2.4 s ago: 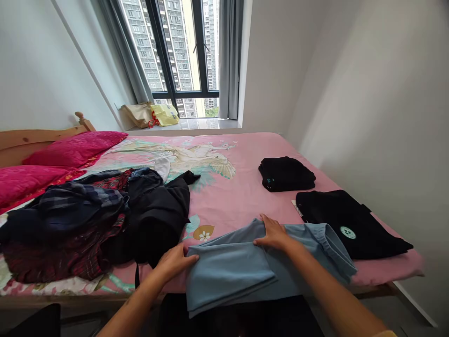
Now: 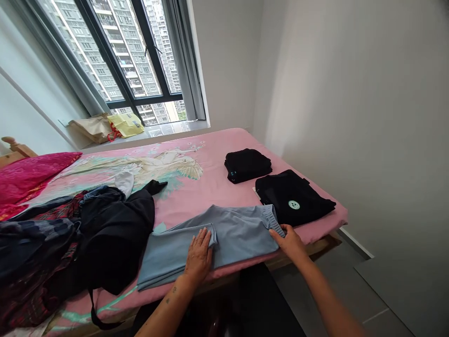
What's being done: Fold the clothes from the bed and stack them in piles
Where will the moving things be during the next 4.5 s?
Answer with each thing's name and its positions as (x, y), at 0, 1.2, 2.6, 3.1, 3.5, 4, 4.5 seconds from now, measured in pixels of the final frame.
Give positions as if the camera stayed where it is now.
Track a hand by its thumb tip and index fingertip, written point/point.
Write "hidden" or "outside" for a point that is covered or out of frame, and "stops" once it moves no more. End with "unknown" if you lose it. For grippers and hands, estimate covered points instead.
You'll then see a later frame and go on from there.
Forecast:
light blue trousers: (216, 239) (222, 238) (241, 244) (190, 264) (197, 257) (200, 254) (200, 254)
left hand: (207, 247)/(211, 232) (230, 259)/(220, 233) (240, 260)/(238, 239) unknown
right hand: (272, 229)/(279, 227) (280, 222)/(277, 221) (296, 227)/(291, 216) (175, 267)/(180, 241) (167, 266)/(175, 248) (203, 244)/(204, 229) (208, 234)/(211, 221)

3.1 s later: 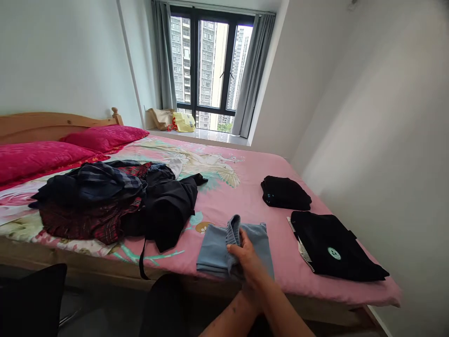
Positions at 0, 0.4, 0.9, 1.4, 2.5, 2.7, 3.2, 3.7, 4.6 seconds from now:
light blue trousers: (237, 249) (236, 248) (234, 247) (234, 247) (238, 247) (238, 247) (239, 253) (257, 252) (263, 266)
right hand: (231, 244)/(233, 226) (216, 241)/(220, 232) (243, 239)/(243, 228) (247, 234)/(249, 224) (271, 246)/(272, 242) (263, 245)/(263, 246) (268, 281)/(258, 263) (274, 270)/(269, 266) (299, 278)/(288, 270)

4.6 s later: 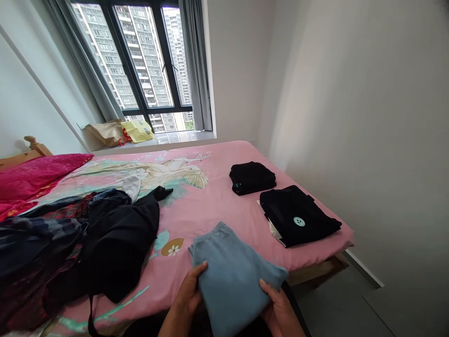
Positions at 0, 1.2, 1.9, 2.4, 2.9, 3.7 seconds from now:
light blue trousers: (233, 276) (253, 170) (260, 157) (252, 169) stops
left hand: (211, 262)/(215, 261) (242, 164)/(241, 165) (245, 164)/(247, 164) (244, 166)/(240, 169) (243, 162)/(240, 164) (254, 176)/(251, 168)
right hand: (265, 277)/(260, 267) (269, 172)/(269, 177) (273, 135)/(272, 137) (263, 169)/(265, 172) (260, 171)/(262, 174) (267, 173)/(269, 173)

